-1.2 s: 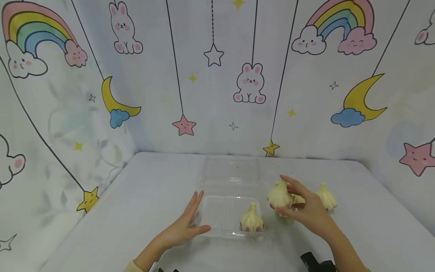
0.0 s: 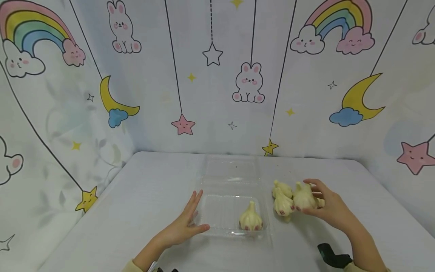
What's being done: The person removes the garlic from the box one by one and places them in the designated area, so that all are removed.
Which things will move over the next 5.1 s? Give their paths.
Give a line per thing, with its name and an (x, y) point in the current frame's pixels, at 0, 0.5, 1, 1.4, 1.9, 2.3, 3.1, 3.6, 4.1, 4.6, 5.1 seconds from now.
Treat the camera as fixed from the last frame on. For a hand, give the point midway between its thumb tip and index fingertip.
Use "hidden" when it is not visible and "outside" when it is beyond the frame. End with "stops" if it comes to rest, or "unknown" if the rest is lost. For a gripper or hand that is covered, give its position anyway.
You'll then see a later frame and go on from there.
pale yellow garlic bulb: (303, 198) (305, 201) (305, 208) (302, 209) (300, 208) (301, 209) stops
right hand: (304, 196) (306, 200) (304, 207) (302, 209) (301, 206) (305, 200) (283, 197) (267, 199) (251, 208) (242, 212) (237, 215)

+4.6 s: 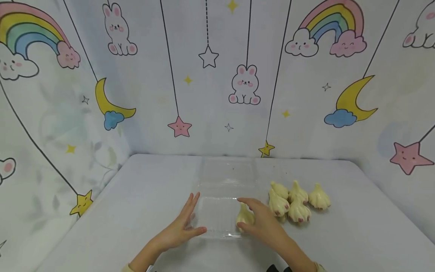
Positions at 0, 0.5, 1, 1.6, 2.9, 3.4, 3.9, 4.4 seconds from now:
pale yellow garlic bulb: (245, 218) (241, 217) (239, 216) (244, 207) (271, 201) (291, 195) (306, 197) (322, 198)
right hand: (239, 214) (234, 217) (234, 213) (240, 205) (266, 196) (290, 186) (303, 189) (321, 195)

